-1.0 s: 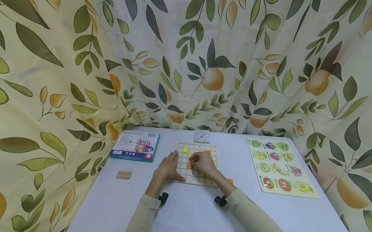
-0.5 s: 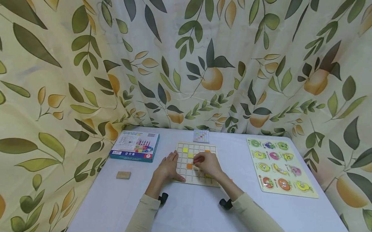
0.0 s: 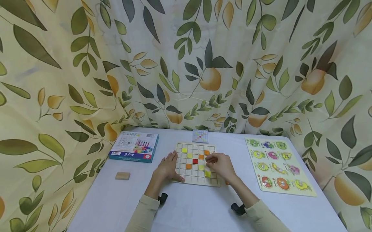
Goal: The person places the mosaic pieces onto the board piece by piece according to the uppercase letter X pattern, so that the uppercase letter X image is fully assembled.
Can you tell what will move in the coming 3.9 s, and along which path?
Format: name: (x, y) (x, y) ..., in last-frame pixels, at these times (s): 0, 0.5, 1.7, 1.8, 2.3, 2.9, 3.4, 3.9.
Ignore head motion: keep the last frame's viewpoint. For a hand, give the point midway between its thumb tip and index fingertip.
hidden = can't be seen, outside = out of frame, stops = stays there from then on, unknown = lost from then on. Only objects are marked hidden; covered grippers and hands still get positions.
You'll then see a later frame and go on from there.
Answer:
orange square mosaic tile: (228, 182) (228, 182) (223, 177) (220, 175) (206, 170) (188, 168) (184, 170) (182, 171)
right hand: (212, 162) (226, 172) (230, 171) (228, 169) (213, 164) (197, 163) (192, 164) (190, 166)

